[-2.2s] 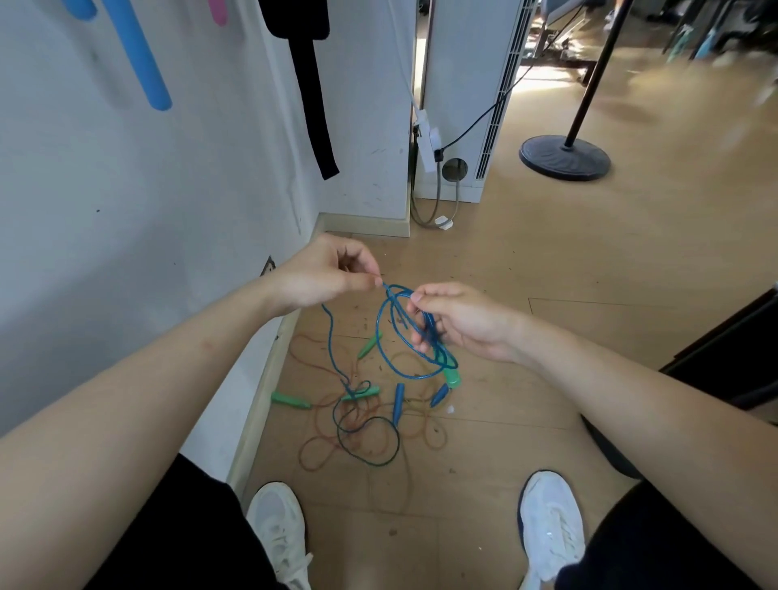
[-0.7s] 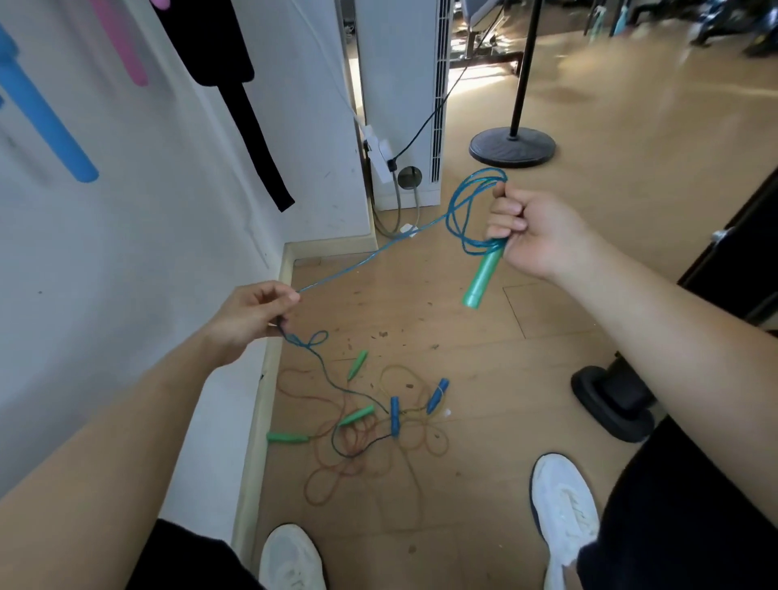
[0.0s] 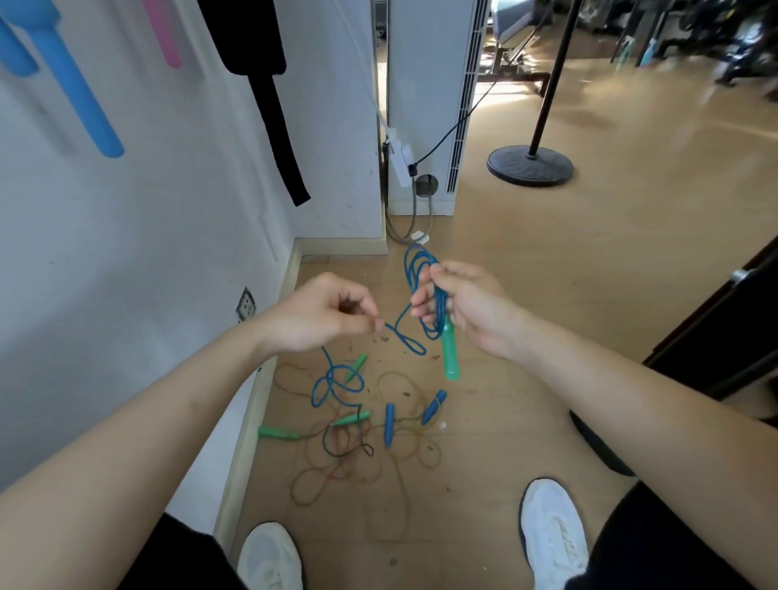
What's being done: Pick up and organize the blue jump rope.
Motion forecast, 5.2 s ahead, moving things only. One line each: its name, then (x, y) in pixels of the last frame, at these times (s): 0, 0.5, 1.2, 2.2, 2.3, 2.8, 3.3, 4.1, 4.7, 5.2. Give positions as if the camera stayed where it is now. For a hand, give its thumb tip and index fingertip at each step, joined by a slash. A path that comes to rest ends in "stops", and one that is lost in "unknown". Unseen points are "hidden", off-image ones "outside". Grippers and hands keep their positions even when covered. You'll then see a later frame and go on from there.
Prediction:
blue jump rope with green handles: (422, 304) (390, 340) (453, 267) (445, 282) (438, 290) (393, 336) (399, 348) (419, 288) (476, 230) (409, 306)
left hand: (381, 327)/(376, 331) (367, 296)/(361, 299) (294, 342)/(292, 349) (347, 299)/(335, 318) (358, 300)/(346, 318) (355, 275)/(338, 292) (390, 319)/(384, 317) (357, 281)/(365, 288) (312, 292)/(310, 302) (380, 325)/(371, 333)
right hand: (432, 269)/(421, 282) (394, 302)/(387, 317) (477, 220)/(474, 235) (464, 242)/(453, 253) (452, 250)/(440, 263) (398, 299)/(392, 316) (394, 293)/(392, 318) (441, 243)/(441, 256) (515, 200)/(511, 203) (421, 272)/(413, 290)

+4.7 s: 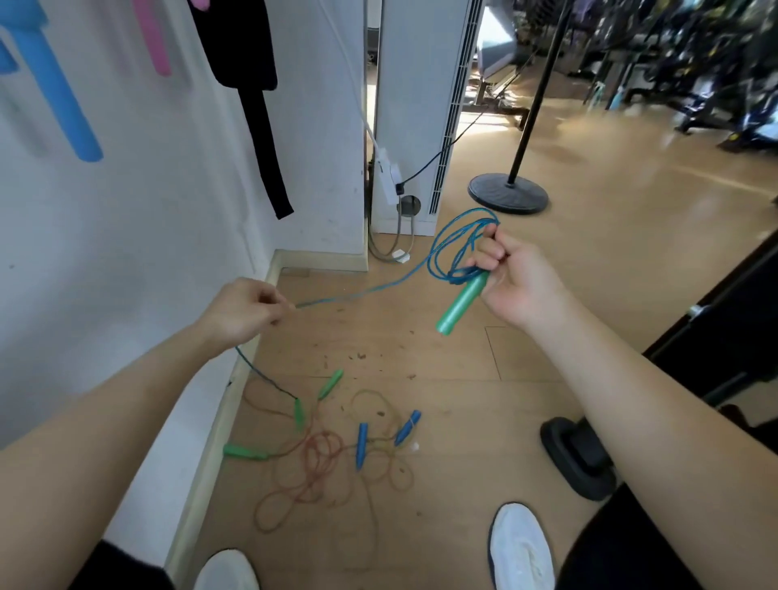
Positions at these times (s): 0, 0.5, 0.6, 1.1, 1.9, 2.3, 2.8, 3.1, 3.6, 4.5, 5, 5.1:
blue jump rope with green handles: (456, 255) (388, 327) (381, 339) (359, 361) (457, 254) (466, 255) (389, 322) (365, 336) (377, 356) (355, 335) (365, 333) (364, 339)
left hand: (291, 308)/(288, 318) (358, 346)/(349, 353) (360, 333)/(345, 344) (329, 295)/(321, 311) (308, 313)/(307, 315) (313, 319)/(310, 326) (364, 320)/(357, 333) (345, 288)/(343, 297) (360, 323)/(358, 303) (344, 315)/(330, 324) (348, 321)/(344, 331) (349, 322)/(348, 328)
right hand: (494, 229)/(490, 233) (402, 294)/(392, 311) (388, 306)/(381, 324) (368, 322)/(358, 343) (498, 215)/(490, 223) (503, 219)/(491, 219) (404, 285)/(392, 296) (379, 303)/(370, 318) (379, 317)/(375, 339) (376, 330)/(370, 338) (385, 345)/(374, 329) (384, 374)/(372, 343)

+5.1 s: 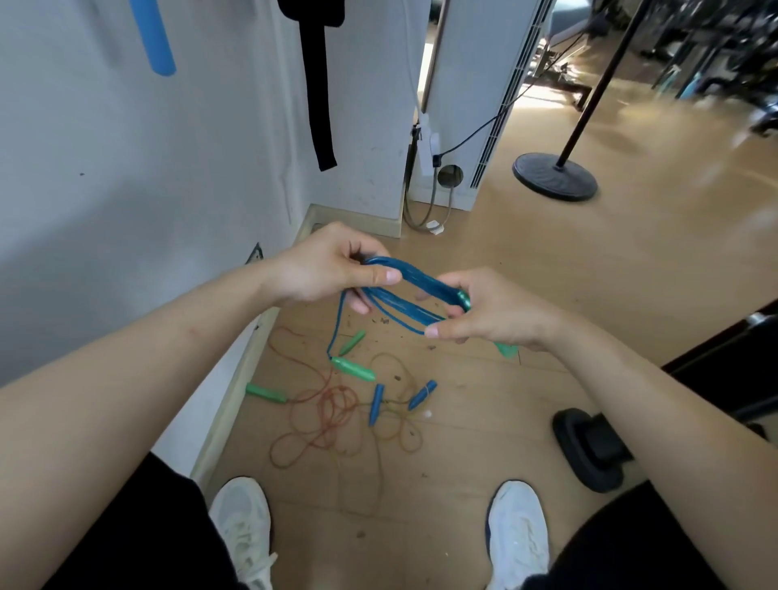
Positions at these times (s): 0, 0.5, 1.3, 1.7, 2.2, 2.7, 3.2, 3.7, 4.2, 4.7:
blue jump rope with green handles: (411, 296) (418, 282) (456, 272) (443, 284) (393, 402) (411, 390) (443, 311) (444, 301) (435, 461) (459, 309)
left hand: (399, 276)/(396, 283) (400, 270)/(400, 269) (419, 280)/(406, 297) (383, 292)/(362, 304) (411, 346)/(387, 344) (435, 312)/(415, 322) (416, 362)/(420, 365) (428, 358)/(430, 363) (410, 354)/(402, 355) (430, 312)/(427, 327)
right hand: (426, 333)/(416, 302) (428, 306)/(441, 319) (447, 295)/(452, 301) (446, 315)/(451, 325) (435, 425)/(458, 426) (436, 416)/(455, 423) (443, 337)/(445, 349) (457, 308)/(445, 350) (454, 457)/(489, 475) (467, 308)/(463, 337)

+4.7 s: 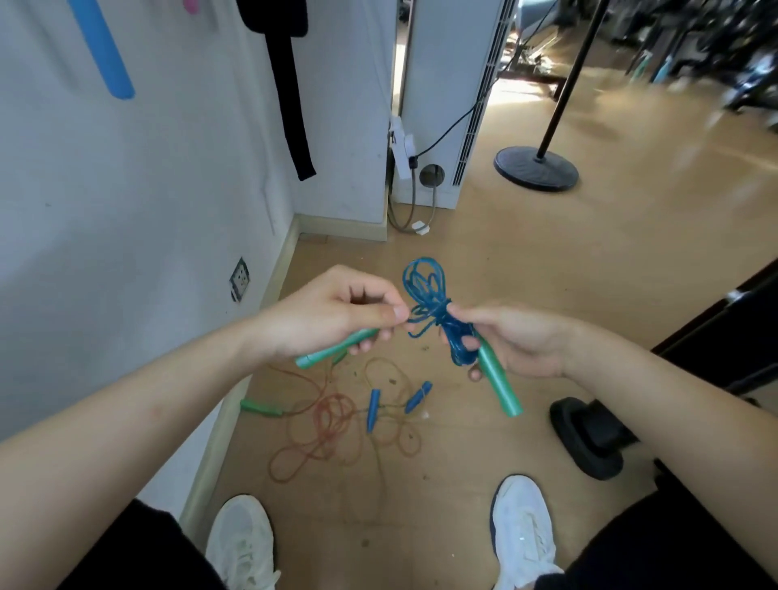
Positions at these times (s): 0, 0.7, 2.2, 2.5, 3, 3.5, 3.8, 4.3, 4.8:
blue jump rope with green handles: (438, 310) (439, 299) (412, 321) (412, 320) (413, 322) (417, 324) (416, 319) stops
left hand: (407, 316)/(406, 331) (402, 323)/(427, 314) (394, 316)/(405, 295) (388, 305)/(403, 289) (392, 302)/(407, 283) (401, 290)/(412, 286) (395, 285)/(406, 286) (396, 286)/(404, 288) (406, 286)/(413, 275)
right hand: (447, 309)/(445, 338) (451, 289)/(445, 321) (416, 306)/(421, 341) (414, 305)/(424, 344) (407, 320)/(436, 342) (407, 322)/(426, 346) (411, 309)/(424, 335) (422, 306)/(418, 321) (413, 305)/(408, 314)

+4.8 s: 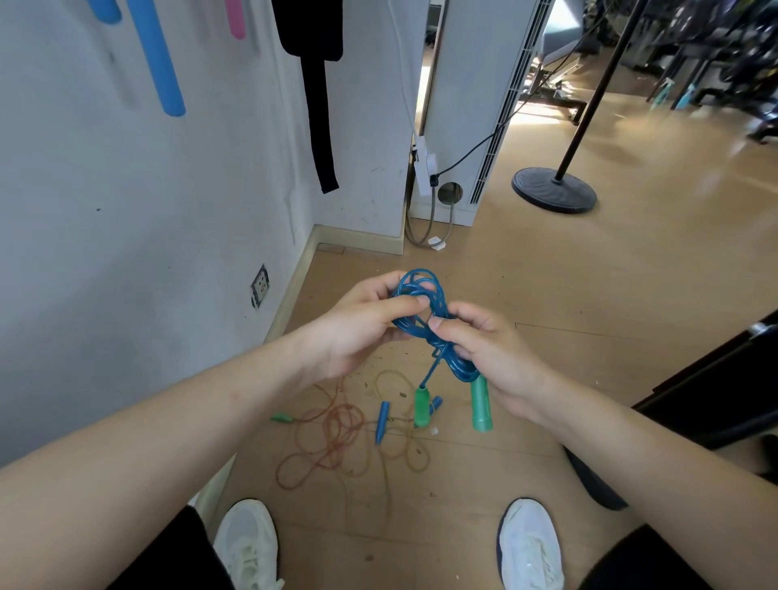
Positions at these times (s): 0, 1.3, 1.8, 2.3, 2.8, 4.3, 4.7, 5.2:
blue jump rope with green handles: (435, 331) (459, 308) (458, 337) (448, 372) (439, 382) (434, 353) (431, 357) (432, 345)
left hand: (428, 302)/(435, 292) (444, 376)/(445, 362) (413, 364)/(419, 350) (433, 343)/(441, 329) (437, 349)/(453, 339) (408, 336)/(411, 321) (412, 329)/(415, 319) (424, 308)/(427, 308)
right hand: (434, 321)/(428, 330) (456, 288)/(459, 308) (450, 315)/(452, 333) (430, 360)/(435, 369) (420, 375)/(430, 374) (424, 341)/(422, 347) (420, 340)/(421, 354) (427, 329)/(418, 335)

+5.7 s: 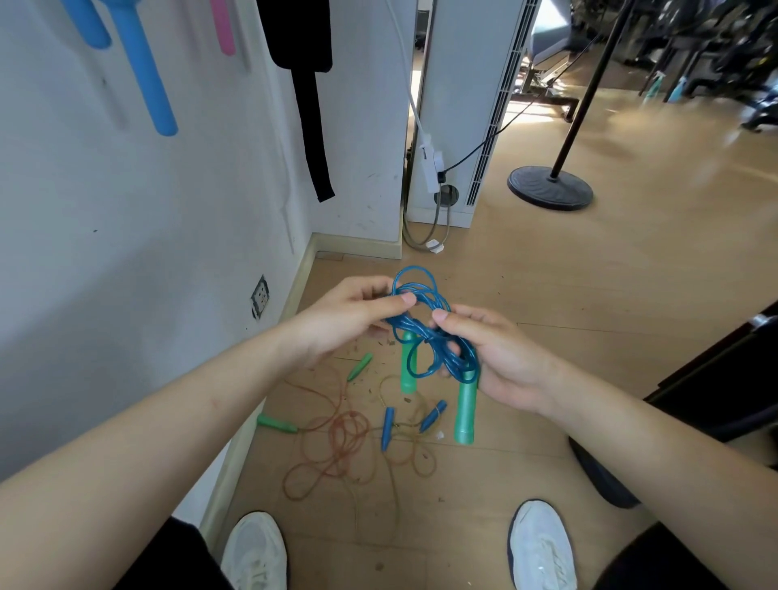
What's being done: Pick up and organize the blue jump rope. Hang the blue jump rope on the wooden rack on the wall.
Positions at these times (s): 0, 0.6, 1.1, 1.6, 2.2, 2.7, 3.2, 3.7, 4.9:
blue jump rope with green handles: (432, 335) (436, 317) (446, 323) (458, 324) (437, 325) (397, 255) outside hidden hidden
left hand: (412, 299)/(415, 305) (411, 334)/(422, 310) (421, 326)/(426, 322) (427, 372)/(429, 358) (433, 288)/(442, 288) (388, 208)/(394, 209) outside unknown
right hand: (431, 317)/(429, 332) (443, 306)/(432, 305) (437, 301)/(438, 310) (455, 292)/(459, 291) (439, 296)/(430, 287) (409, 212)/(398, 215) outside unknown

